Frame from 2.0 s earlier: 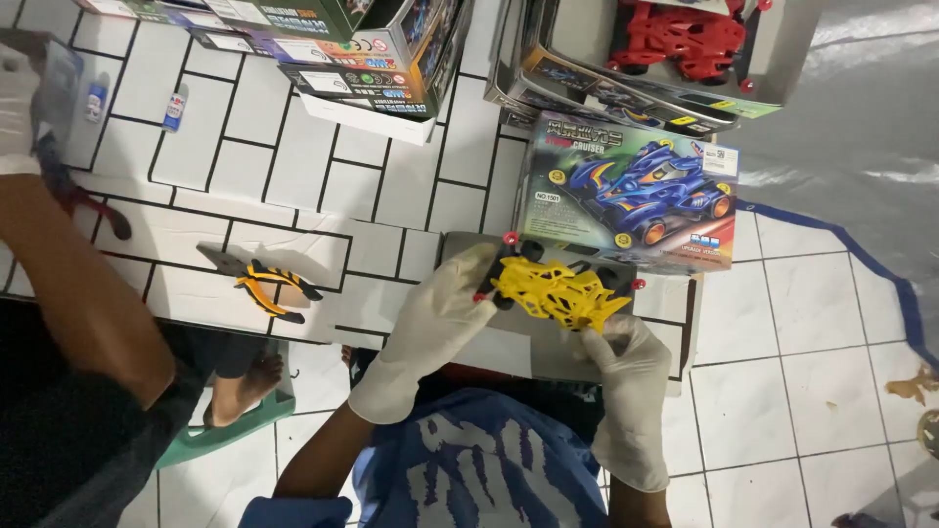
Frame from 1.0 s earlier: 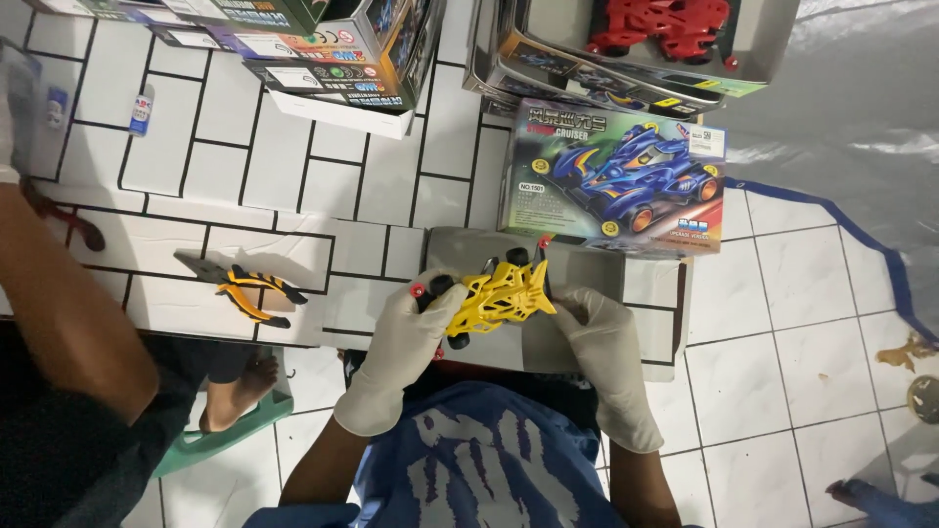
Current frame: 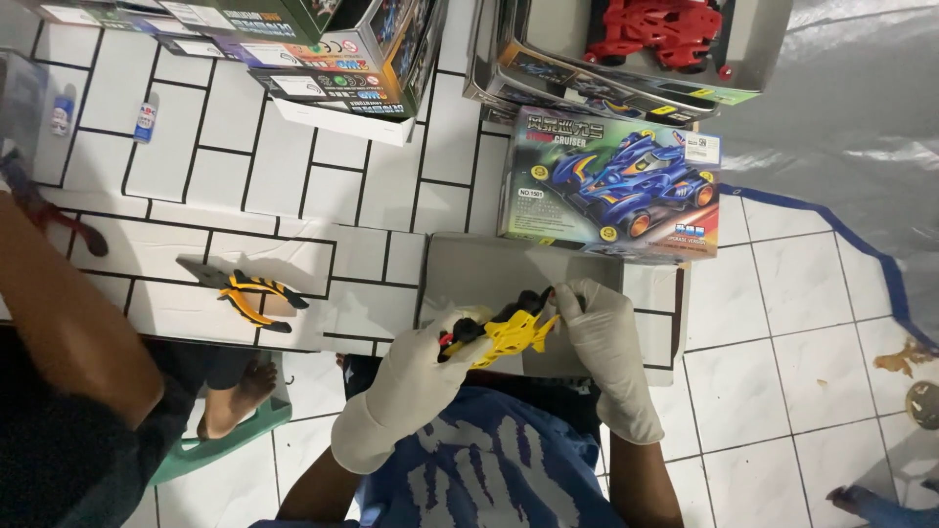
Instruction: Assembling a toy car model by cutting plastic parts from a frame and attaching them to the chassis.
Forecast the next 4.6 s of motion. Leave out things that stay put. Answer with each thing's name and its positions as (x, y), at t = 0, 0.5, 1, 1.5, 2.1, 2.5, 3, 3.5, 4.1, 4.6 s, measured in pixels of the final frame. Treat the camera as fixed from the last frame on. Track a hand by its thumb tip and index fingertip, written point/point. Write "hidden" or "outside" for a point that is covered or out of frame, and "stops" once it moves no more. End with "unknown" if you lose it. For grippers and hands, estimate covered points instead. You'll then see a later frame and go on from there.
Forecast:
yellow toy car body shell: (512, 336) (509, 335) (502, 322) (517, 309) hidden hidden hidden (512, 285) (482, 296) (460, 258)
black toy car chassis: (496, 320) (493, 318) (486, 308) (505, 299) (530, 296) (527, 292) (513, 278) (500, 263) (462, 292) (440, 263)
small red guide roller: (552, 290) (546, 290) hidden hidden hidden hidden hidden hidden (544, 321) (544, 321)
small red guide roller: (445, 339) (446, 331) (441, 288) (488, 296) (539, 300) (552, 296) (563, 282) (546, 302) stops
small red guide roller: hidden hidden hidden hidden hidden hidden hidden hidden (465, 384) (485, 360)
left hand: (482, 346)/(470, 328) (487, 341)/(468, 319) (479, 293)/(470, 288) (500, 316)/(492, 287) (513, 329)/(508, 292) (508, 349)/(500, 331) (517, 344)/(506, 338) (524, 272)/(506, 262) (467, 325)/(455, 318) (465, 310)/(445, 288)
right hand: (556, 288)/(546, 303) (560, 305)/(566, 297) (557, 298)/(558, 291) (509, 309)/(509, 315) (529, 298)/(535, 318) (547, 297)/(568, 306) (582, 290)/(582, 274) (561, 315)/(562, 304) (477, 384)/(499, 403) (481, 338)/(487, 363)

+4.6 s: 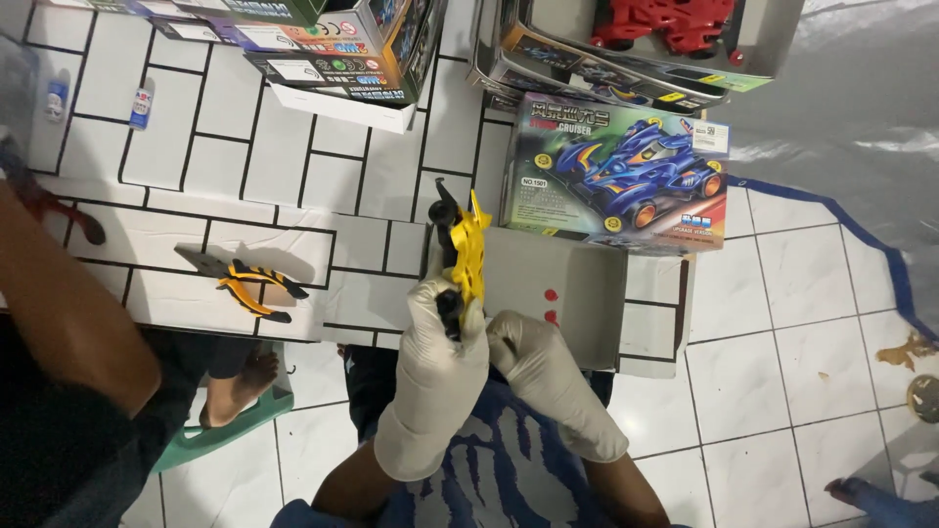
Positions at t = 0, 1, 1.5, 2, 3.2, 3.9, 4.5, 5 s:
yellow toy car body shell: (468, 252) (446, 248) (464, 299) (484, 312) (512, 338) (496, 350) (501, 310) (582, 278)
black toy car chassis: (448, 257) (431, 248) (452, 294) (469, 302) (504, 323) (485, 337) (488, 302) (491, 311)
small red guide roller: (491, 355) (522, 316) hidden hidden hidden (514, 304) hidden hidden
left hand: (473, 305)/(452, 283) (434, 280)/(419, 269) (458, 307)/(433, 276) (469, 327)/(465, 286) (485, 345)/(488, 307) (460, 347)/(460, 314) (487, 311)/(484, 275) (458, 272)/(468, 282)
right hand: (488, 333)/(494, 358) (517, 319)/(521, 306) (487, 300)/(500, 286) (520, 323)/(535, 301) (546, 306)/(550, 305) (558, 333)/(562, 325) (527, 324)/(535, 301) (604, 297)/(622, 276)

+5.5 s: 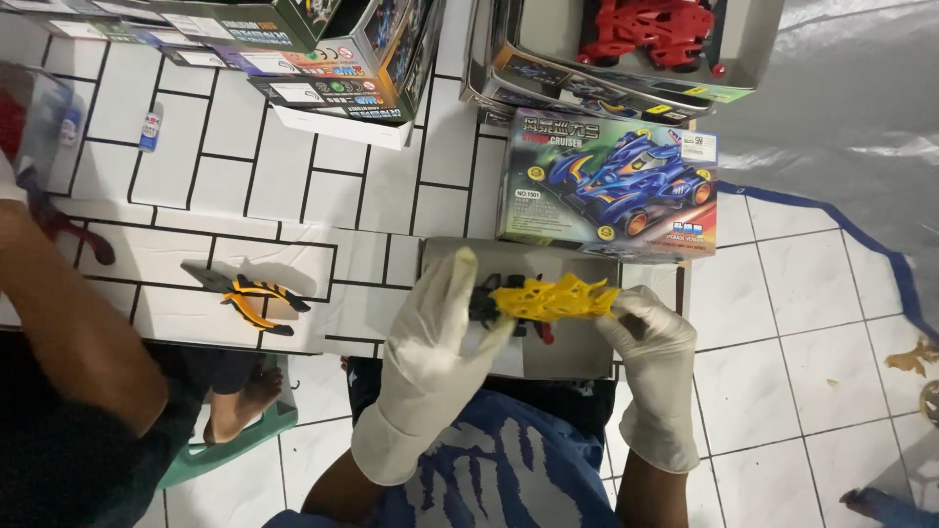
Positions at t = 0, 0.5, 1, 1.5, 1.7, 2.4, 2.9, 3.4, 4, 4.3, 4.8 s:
yellow toy car body shell: (555, 299) (532, 342) (542, 344) (471, 315) (473, 305) (582, 321) (548, 314) (513, 317) (520, 286) stops
black toy car chassis: (493, 301) (493, 301) (493, 301) (493, 301) (493, 301) (495, 304) (490, 284) (447, 283) (498, 321) (510, 340) (487, 394)
left hand: (516, 321)/(478, 260) (548, 359)/(551, 345) (557, 360)/(563, 343) (434, 338)/(463, 317) (483, 309)/(468, 288) (497, 343)/(489, 276) (471, 282)/(473, 261) (459, 320)/(432, 270) (508, 379)/(477, 312) (497, 375)/(472, 305) (506, 398)/(506, 376)
right hand: (589, 318)/(598, 301) (558, 352)/(581, 341) (571, 355)/(576, 349) (600, 389)/(630, 401) (565, 334)/(568, 319) (633, 316)/(635, 302) (580, 307)/(582, 297) (530, 340)/(531, 306) (555, 309)/(557, 298) (553, 312)/(551, 301) (498, 394)/(492, 382)

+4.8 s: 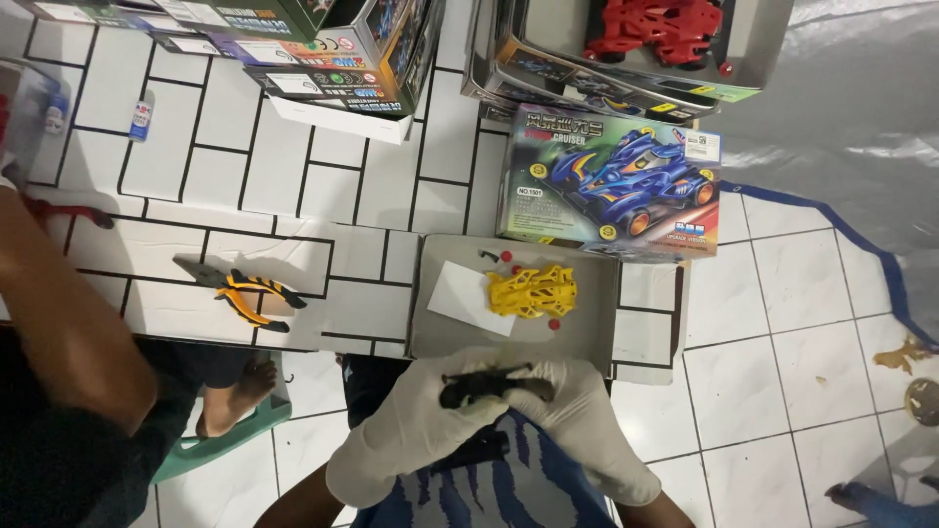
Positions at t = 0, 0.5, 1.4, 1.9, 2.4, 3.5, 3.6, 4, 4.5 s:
black toy car chassis: (489, 396) (404, 406) (536, 366) (535, 371) (555, 330) (540, 315) (540, 315) (543, 330) (522, 311)
left hand: (507, 400)/(507, 377) (367, 362)/(403, 343) (489, 308)/(452, 354) (461, 326)/(460, 356) (480, 315)/(472, 294) (428, 347)/(433, 322) (487, 351)/(480, 312) (504, 323)/(492, 297) (529, 315)/(485, 322)
right hand: (499, 396)/(492, 382) (570, 376)/(566, 361) (529, 333)/(542, 351) (541, 351)/(549, 359) (569, 311)/(565, 308) (568, 392)/(548, 377) (527, 365)/(515, 342) (563, 332)/(566, 311) (537, 334)/(576, 298)

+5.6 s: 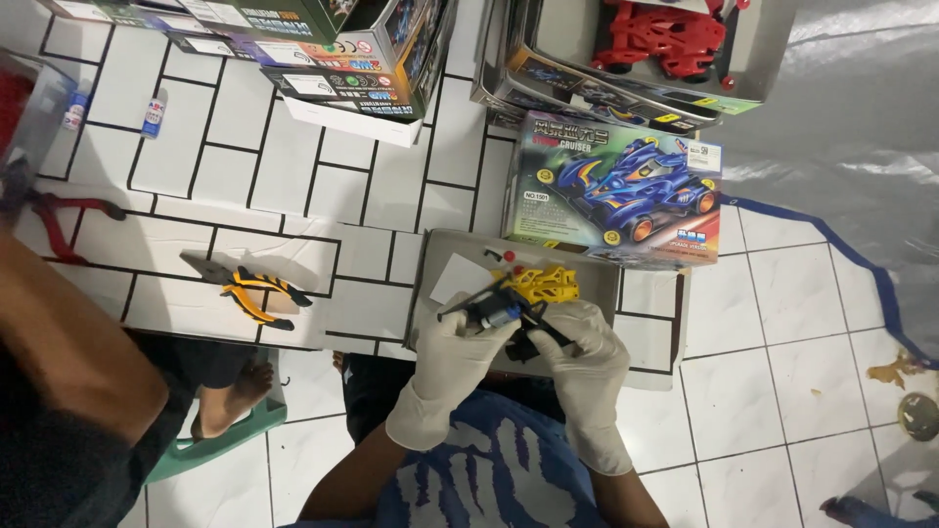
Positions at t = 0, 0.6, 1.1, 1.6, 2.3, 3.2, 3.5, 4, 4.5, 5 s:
black toy car chassis: (506, 315) (500, 310) (506, 310) (513, 316) (475, 297) (503, 316) (396, 274) (493, 309) (478, 299) (465, 307)
black wheel with metal axle: hidden hidden hidden hidden hidden (547, 359) (621, 357) (570, 337) (581, 333) (546, 386)
left hand: (523, 335)/(513, 318) (522, 319)/(508, 311) (522, 304)/(503, 316) (520, 302)/(492, 330) (481, 286)/(463, 285) (506, 332)/(510, 318) (439, 305)/(442, 303) (497, 322)/(479, 308) (490, 311)/(448, 258) (521, 398)/(492, 401)
right hand: (520, 330)/(540, 317) (525, 328)/(538, 313) (519, 330)/(511, 320) (525, 346)/(522, 344) (560, 323)/(551, 306) (516, 367)/(518, 347) (573, 367)/(575, 345) (546, 337)/(553, 319) (551, 335)/(560, 317) (523, 390)/(524, 386)

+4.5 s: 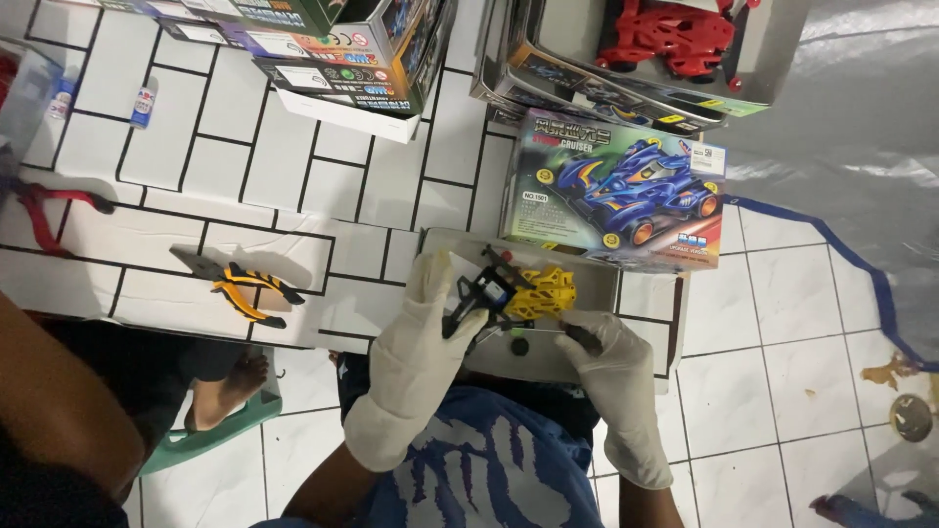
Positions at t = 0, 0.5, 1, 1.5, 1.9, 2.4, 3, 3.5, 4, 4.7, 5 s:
black toy car chassis: (477, 304) (463, 311) (463, 311) (463, 311) (484, 308) (468, 296) (482, 313) (498, 334) (473, 317) (486, 352) (488, 365)
black wheel with metal axle: (581, 337) (544, 393) (695, 414) hidden hidden hidden hidden hidden hidden hidden hidden
left hand: (489, 314)/(447, 260) (518, 403)/(489, 405) (487, 392)/(438, 409) (540, 355)/(526, 333) (489, 339)/(461, 292) (463, 284)/(457, 262) (397, 251)/(413, 229) (459, 381)/(512, 351) (402, 343)/(485, 301) (468, 352)/(479, 327) (478, 327)/(487, 323)
right hand: (551, 340)/(560, 321) (521, 397)/(522, 391) (653, 401)/(667, 387) (547, 341)/(540, 318) (511, 321)/(513, 290) (517, 309)/(520, 277) (519, 335)/(511, 317) (534, 319)/(549, 275) (550, 321)/(551, 291) (498, 328)/(495, 313) (495, 330)/(497, 314)

